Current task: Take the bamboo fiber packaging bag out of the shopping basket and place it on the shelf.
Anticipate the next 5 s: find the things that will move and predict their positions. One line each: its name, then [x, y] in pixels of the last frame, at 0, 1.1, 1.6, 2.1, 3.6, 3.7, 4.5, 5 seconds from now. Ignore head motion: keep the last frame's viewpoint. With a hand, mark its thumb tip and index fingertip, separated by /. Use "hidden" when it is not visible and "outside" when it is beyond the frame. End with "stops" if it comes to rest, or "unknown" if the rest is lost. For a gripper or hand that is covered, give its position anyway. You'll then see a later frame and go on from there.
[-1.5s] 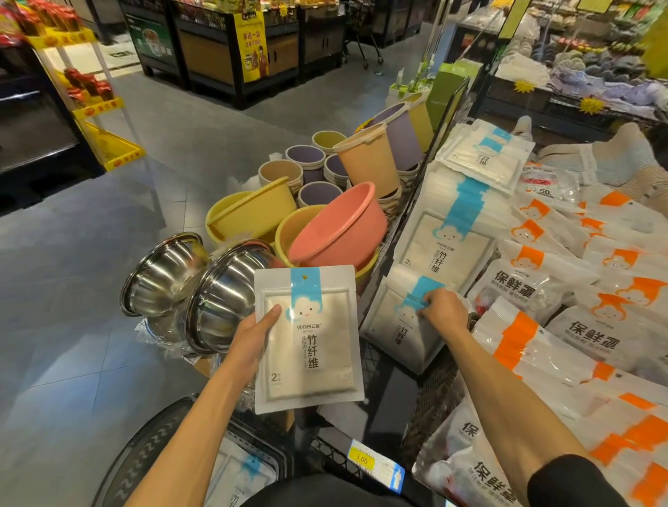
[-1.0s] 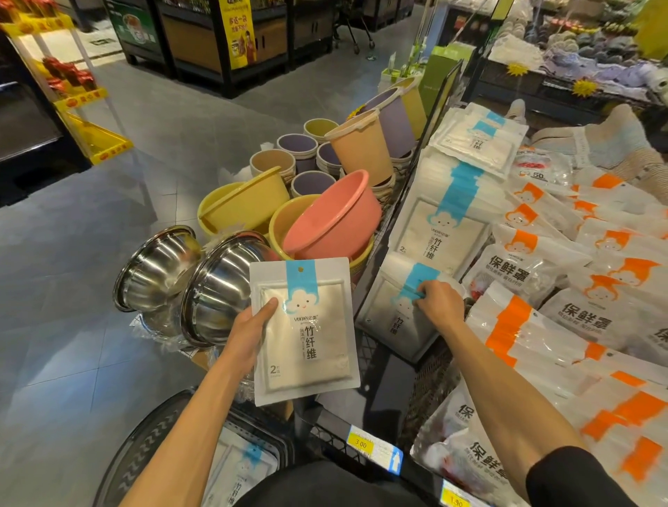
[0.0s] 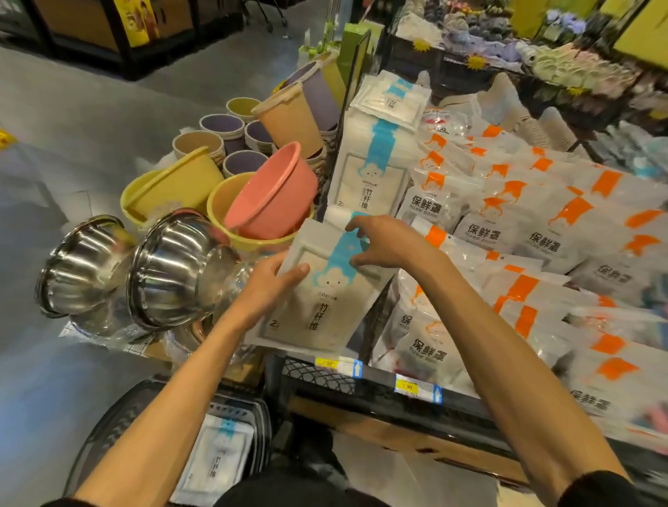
white and blue bamboo fiber bag: [322, 293] [348, 252] [344, 263] [343, 263] stops
left hand: [308, 263]/[313, 265] [293, 307]/[279, 278] [291, 307]/[277, 280] [291, 307]/[277, 279] [283, 275]/[280, 256] [282, 278]/[279, 259] [170, 406]/[177, 353] [55, 451]/[61, 404]
right hand: [350, 263]/[350, 228] [360, 242]/[371, 234] [353, 253]/[360, 246] [356, 251]/[360, 243] [342, 282]/[350, 251] [342, 289]/[351, 256] [270, 424]/[290, 371] [167, 473]/[202, 412]

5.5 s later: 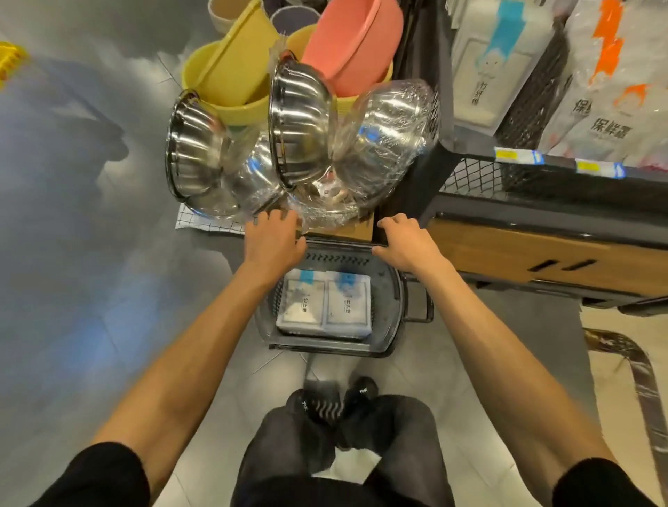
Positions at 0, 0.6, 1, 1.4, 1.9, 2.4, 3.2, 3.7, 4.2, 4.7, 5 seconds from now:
white and blue bamboo fiber bag: [348, 303] [348, 303] [348, 303] [346, 303] [343, 302] [338, 293] [455, 309] [577, 322] [603, 270] [592, 175] [593, 116]
white and blue bamboo fiber bag: [304, 300] [304, 300] [304, 300] [305, 302] [306, 302] [298, 294] [363, 298] [481, 310] [497, 249] [494, 168] [478, 139]
left hand: [300, 237]/[290, 224] [297, 278]/[289, 266] [298, 286]/[287, 277] [300, 291]/[283, 287] [301, 294]/[288, 290] [289, 282]/[291, 280] [340, 268]/[347, 266] [444, 270]/[449, 265] [466, 216]/[463, 215] [465, 145]/[464, 146] [438, 119]/[438, 119]
right hand: [373, 247]/[382, 221] [351, 286]/[357, 273] [350, 291]/[358, 281] [349, 298]/[367, 289] [348, 298]/[370, 292] [356, 282]/[356, 283] [506, 280]/[494, 279] [647, 289]/[624, 287] [664, 238]/[658, 237] [640, 135]/[632, 133] [639, 81]/[636, 79]

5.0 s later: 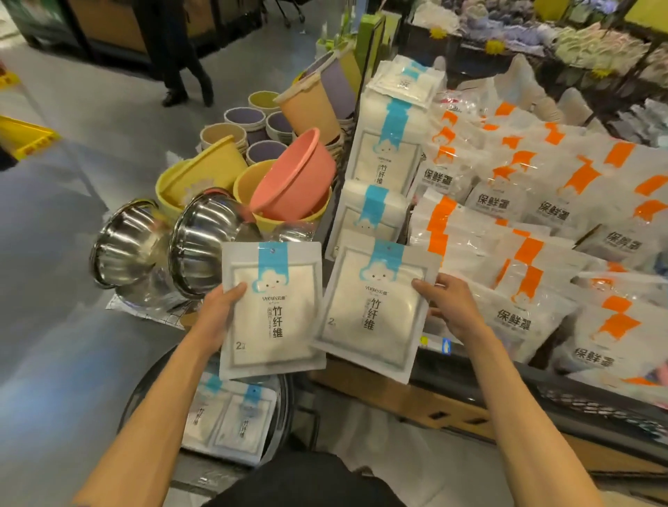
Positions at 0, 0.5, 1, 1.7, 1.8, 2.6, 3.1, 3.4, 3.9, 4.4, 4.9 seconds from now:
white and blue bamboo fiber bag: [375, 305] [371, 246] [359, 239] [353, 233] [353, 232] [357, 235] stops
white and blue bamboo fiber bag: [272, 309] [257, 290] [260, 268] [271, 256] [274, 258] [281, 259] [287, 251] [292, 250] [294, 248] [288, 254] [295, 258]
left hand: [247, 285]/[252, 283] [227, 271]/[232, 269] [233, 250]/[237, 249] [243, 241]/[247, 238] [245, 244]/[248, 243] [252, 244]/[254, 243] [259, 238]/[261, 238] [265, 236]/[267, 237] [266, 236]/[267, 236] [262, 240]/[263, 238] [271, 239]/[273, 235]
right hand: [415, 282]/[415, 278] [403, 226]/[407, 226] [380, 227]/[387, 229] [371, 228]/[374, 227] [370, 231]/[373, 229] [376, 226]/[380, 222] [365, 222]/[374, 220] [367, 224]/[373, 218] [367, 225]/[375, 220] [369, 222]/[370, 213] [377, 218]/[379, 200]

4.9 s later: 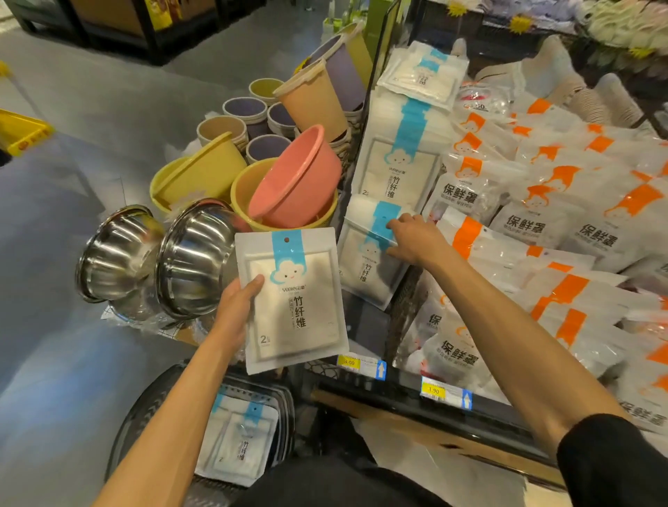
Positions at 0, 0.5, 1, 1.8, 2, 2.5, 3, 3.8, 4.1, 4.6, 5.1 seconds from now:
white and blue bamboo fiber bag: [292, 299] [358, 292] [376, 275] [369, 259] [365, 270] stops
left hand: [263, 279]/[266, 272] [339, 268]/[344, 261] [354, 252]/[359, 252] [317, 297]/[303, 273] [318, 297]/[304, 274] [317, 296]/[303, 274] [317, 298]/[302, 274] [286, 281]/[278, 267] [277, 292]/[273, 267] [229, 349]/[229, 312] [123, 443]/[127, 404]
right hand: [389, 249]/[391, 226] [388, 255]/[392, 211] [394, 256]/[404, 241] [376, 244]/[384, 237] [369, 255]/[374, 243] [375, 250]/[380, 243] [378, 250]/[381, 243] [375, 261]/[384, 241] [358, 293]/[369, 267] [317, 367]/[335, 332] [242, 451]/[267, 406]

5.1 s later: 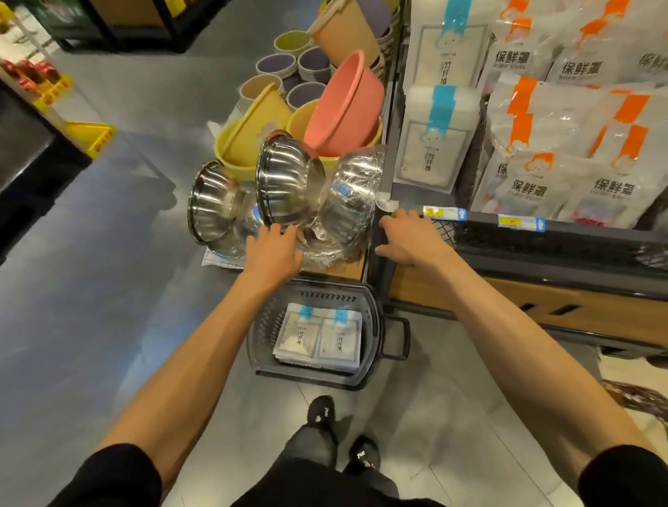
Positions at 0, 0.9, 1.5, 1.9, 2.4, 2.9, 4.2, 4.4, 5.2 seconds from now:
white and blue bamboo fiber bag: [340, 339] [340, 339] [340, 339] [340, 338] [335, 339] [314, 335] [453, 344] [455, 329] [450, 155]
white and blue bamboo fiber bag: [299, 333] [299, 333] [299, 333] [302, 334] [299, 334] [275, 331] [373, 323] [381, 311] [351, 192]
left hand: [298, 252]/[291, 234] [272, 303]/[267, 294] [297, 324]/[289, 312] [297, 325]/[281, 315] [296, 325]/[289, 319] [278, 318]/[279, 314] [363, 298]/[365, 292] [371, 284]/[367, 279] [328, 180]/[328, 175]
right hand: [378, 248]/[386, 225] [325, 311]/[338, 298] [342, 328]/[353, 321] [340, 333]/[360, 323] [337, 332]/[362, 323] [328, 324]/[331, 319] [502, 310]/[496, 307] [502, 289]/[498, 290] [482, 133]/[494, 142]

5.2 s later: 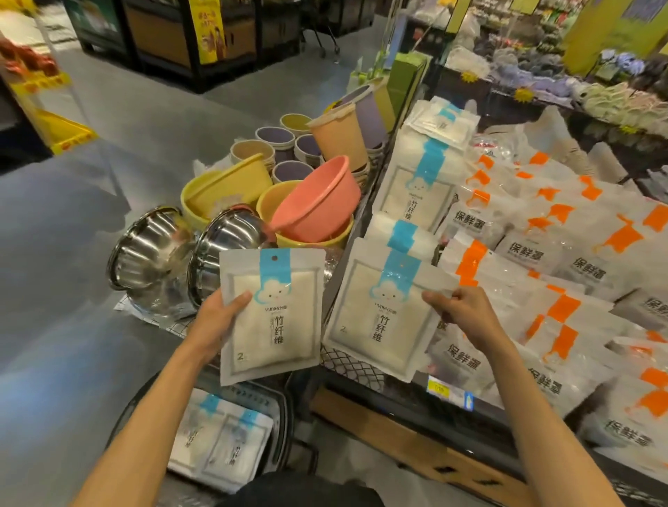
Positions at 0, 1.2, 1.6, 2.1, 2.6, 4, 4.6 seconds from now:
white and blue bamboo fiber bag: [386, 308] [380, 264] [377, 272] [381, 276] [381, 271] [388, 270] hidden
white and blue bamboo fiber bag: [272, 315] [304, 273] [299, 282] [305, 276] [303, 272] [318, 278] [386, 282]
left hand: [250, 295]/[255, 287] [281, 256]/[281, 250] [278, 266]/[278, 257] [282, 262]/[280, 255] [282, 259]/[279, 251] [300, 261]/[301, 255] [370, 255]/[373, 250]
right hand: [423, 296]/[433, 309] [400, 258]/[399, 271] [395, 267]/[396, 271] [389, 270]/[399, 268] [391, 265]/[398, 260] [401, 257]/[408, 244] [406, 256]/[405, 223]

